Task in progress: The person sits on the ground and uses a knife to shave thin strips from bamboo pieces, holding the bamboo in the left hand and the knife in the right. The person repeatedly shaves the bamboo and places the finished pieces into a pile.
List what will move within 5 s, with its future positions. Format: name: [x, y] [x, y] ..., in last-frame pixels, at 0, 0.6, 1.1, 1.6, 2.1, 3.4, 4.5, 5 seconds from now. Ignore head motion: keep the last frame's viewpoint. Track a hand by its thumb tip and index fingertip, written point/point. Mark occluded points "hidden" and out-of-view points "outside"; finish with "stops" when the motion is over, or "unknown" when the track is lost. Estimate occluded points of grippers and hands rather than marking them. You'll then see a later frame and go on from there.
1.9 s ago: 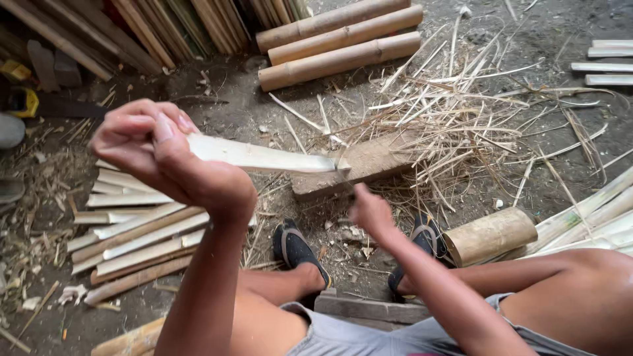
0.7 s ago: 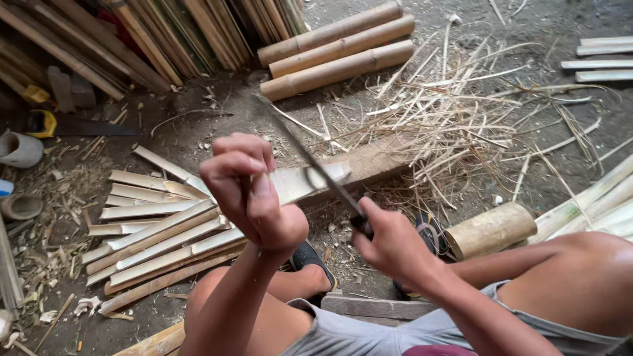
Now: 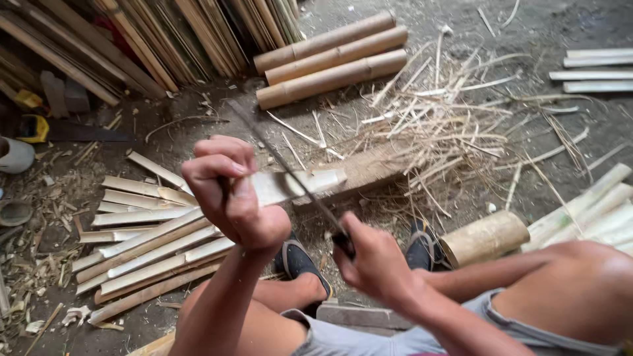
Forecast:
long knife with dark handle: [295, 178] [340, 184] [354, 183] [360, 192] [334, 181] [351, 193] [313, 196] [320, 186]
split bamboo slat: [272, 186] [267, 181] [262, 172] [255, 182] [268, 179] [258, 176] [248, 171] [258, 156]
left hand: [247, 182]/[233, 167] [203, 176]/[196, 166] [183, 166]/[181, 156] [174, 148]/[185, 143] [176, 166]/[232, 178] [163, 161]/[207, 168] [121, 151]/[180, 152] [163, 131]/[208, 154]
right hand: [341, 238]/[350, 227] [353, 223]/[358, 212] [360, 215]/[366, 205] [376, 216]/[382, 205] [365, 236]/[368, 228] [370, 227]/[372, 221] [337, 226]/[340, 216] [350, 229]/[354, 222]

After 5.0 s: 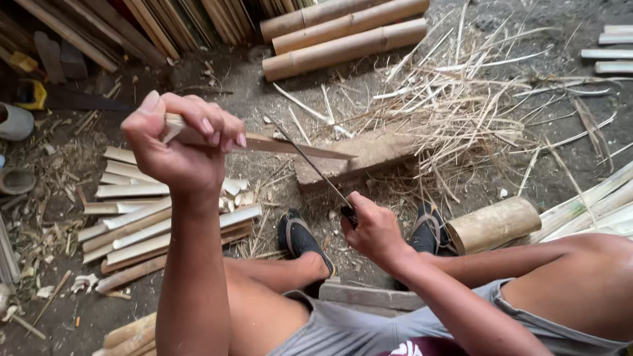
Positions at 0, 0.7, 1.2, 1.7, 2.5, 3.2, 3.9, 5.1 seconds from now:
long knife with dark handle: [319, 173] [318, 168] [345, 168] [313, 149] [327, 161] [357, 175] [332, 145] [378, 179]
split bamboo slat: [252, 141] [264, 140] [255, 125] [278, 140] [247, 117] [230, 113] [275, 128] [276, 119]
left hand: [152, 113]/[200, 139] [248, 126]/[224, 124] [226, 109]/[214, 110] [265, 124]/[234, 128] [222, 94]/[211, 104] [173, 70]/[174, 77] [247, 91]/[227, 93] [197, 85]/[218, 76]
right hand: [349, 217]/[354, 210] [354, 227]/[362, 218] [367, 216]/[368, 208] [347, 211]/[355, 205] [361, 217]/[365, 208] [369, 204]/[372, 192] [353, 199]/[353, 189] [387, 208]/[392, 200]

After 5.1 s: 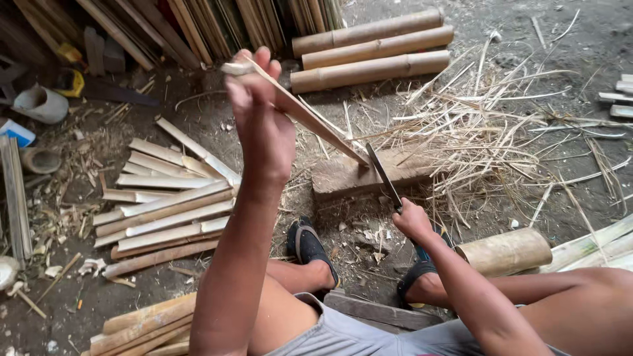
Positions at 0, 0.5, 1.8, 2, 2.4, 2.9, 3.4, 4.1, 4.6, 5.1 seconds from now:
long knife with dark handle: [386, 182] [427, 181] [327, 168] [341, 179] [314, 189] [320, 188] [313, 179] [360, 184] [354, 178] [354, 183]
split bamboo slat: [299, 112] [319, 200] [259, 154] [259, 152] [245, 153] [245, 148] [260, 144] [253, 155] [252, 139] [245, 132]
left hand: [230, 73]/[248, 67] [339, 163]/[343, 149] [163, 120]/[197, 142] [170, 119]/[201, 143] [148, 112]/[176, 136] [146, 109]/[177, 132] [174, 102]/[200, 134] [164, 104]/[185, 129] [157, 91]/[178, 107] [129, 90]/[180, 113]
right hand: [392, 211]/[398, 204] [419, 207]/[428, 203] [347, 223]/[353, 213] [354, 211]/[356, 197] [340, 227]/[344, 213] [346, 225]/[348, 214] [340, 219]/[344, 206] [362, 209]/[364, 203] [363, 210]/[371, 201] [370, 216]/[377, 209]

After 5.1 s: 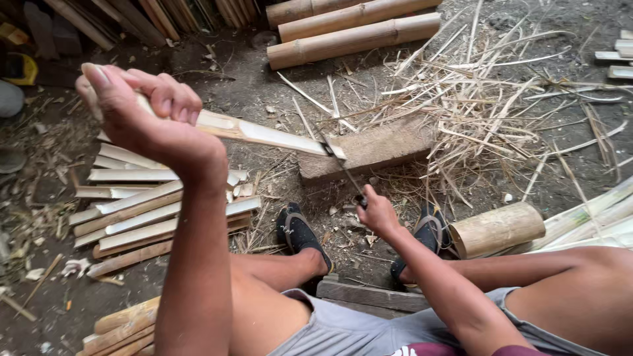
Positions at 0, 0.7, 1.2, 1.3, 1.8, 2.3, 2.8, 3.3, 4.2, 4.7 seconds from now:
long knife with dark handle: [346, 172] [329, 175] [296, 163] [329, 165] [330, 162] [363, 172] [364, 175] [331, 157] [343, 161] [333, 150]
split bamboo slat: [226, 126] [229, 139] [247, 141] [240, 139] [227, 131] [229, 126] [235, 128] [260, 111] [247, 92] [273, 107]
left hand: [86, 84]/[149, 108] [107, 87]/[171, 141] [170, 93]/[188, 149] [157, 92]/[180, 142] [125, 73]/[154, 119] [122, 73]/[147, 110] [124, 68]/[156, 105] [235, 75]/[232, 82] [224, 57]/[219, 64] [238, 45]/[230, 56]
right hand: [363, 205]/[370, 198] [335, 205]/[342, 192] [342, 229]/[347, 219] [351, 220]/[353, 212] [348, 209]/[355, 198] [371, 208]/[378, 198] [369, 206]/[374, 195] [360, 217]/[361, 210] [368, 208]/[373, 199] [363, 213]/[362, 202]

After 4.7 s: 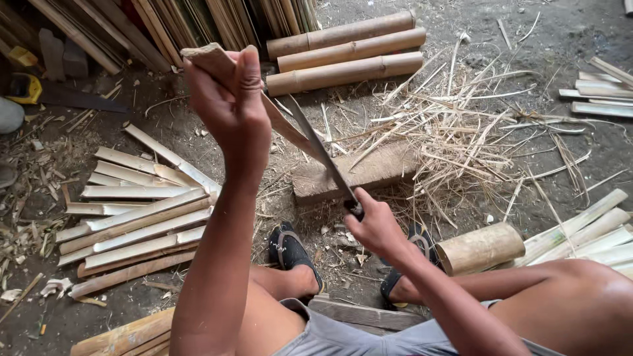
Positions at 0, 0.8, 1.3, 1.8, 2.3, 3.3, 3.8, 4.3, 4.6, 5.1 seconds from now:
long knife with dark handle: [326, 160] [355, 186] [305, 169] [194, 291] [180, 263] [270, 184] [349, 184] [328, 175] [318, 174] [309, 168]
split bamboo slat: [273, 117] [246, 117] [221, 143] [163, 342] [151, 304] stops
split bamboo slat: [168, 241] [168, 241] [168, 241] [168, 241] [168, 241] [114, 206] [283, 125] [304, 180] [298, 188] [274, 177]
left hand: [245, 59]/[236, 69] [264, 90]/[247, 98] [197, 121]/[206, 128] [181, 326]/[161, 355] [188, 285]/[172, 276] [159, 194]/[167, 182] [250, 37]/[260, 51] [267, 157]/[275, 162] [255, 171]/[267, 176] [227, 156]/[242, 164]
right hand: [356, 221]/[355, 210] [365, 211]/[370, 205] [324, 209]/[328, 205] [232, 299]/[237, 286] [212, 283]/[218, 274] [289, 222]/[301, 217] [370, 233]/[374, 232] [364, 249]/[371, 241] [342, 239]/[349, 231] [334, 229]/[342, 220]

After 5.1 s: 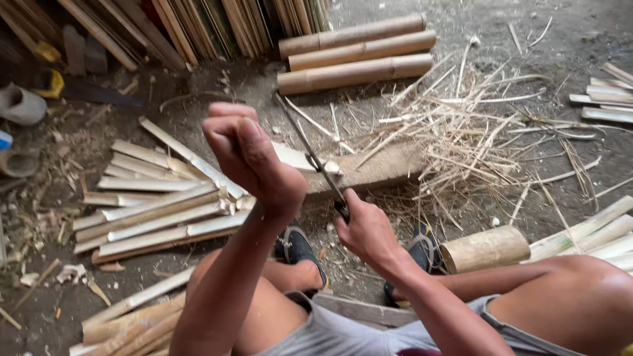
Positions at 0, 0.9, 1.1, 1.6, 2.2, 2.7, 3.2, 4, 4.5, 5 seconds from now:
long knife with dark handle: [315, 158] [326, 173] [298, 154] [299, 148] [347, 176] [304, 165] [323, 167] [293, 164] [359, 194] [361, 198]
split bamboo slat: [282, 154] [258, 148] [256, 137] [263, 128] [269, 147] [277, 172] [272, 158] [262, 151] [251, 149] [281, 162]
left hand: [243, 127]/[255, 138] [199, 94]/[216, 112] [191, 87]/[212, 105] [205, 87]/[224, 105] [212, 101]/[237, 121] [241, 131]/[250, 151] [227, 120]/[237, 143] [201, 108]/[214, 131] [154, 105]/[205, 117] [245, 114]/[270, 142]
right hand: [336, 216]/[344, 208] [345, 203]/[350, 193] [338, 215]/[343, 207] [336, 212]/[341, 203] [361, 222]/[365, 217] [336, 223]/[344, 211] [341, 220]/[349, 210] [336, 222]/[340, 213] [368, 225]/[373, 216] [383, 234]/[383, 225]

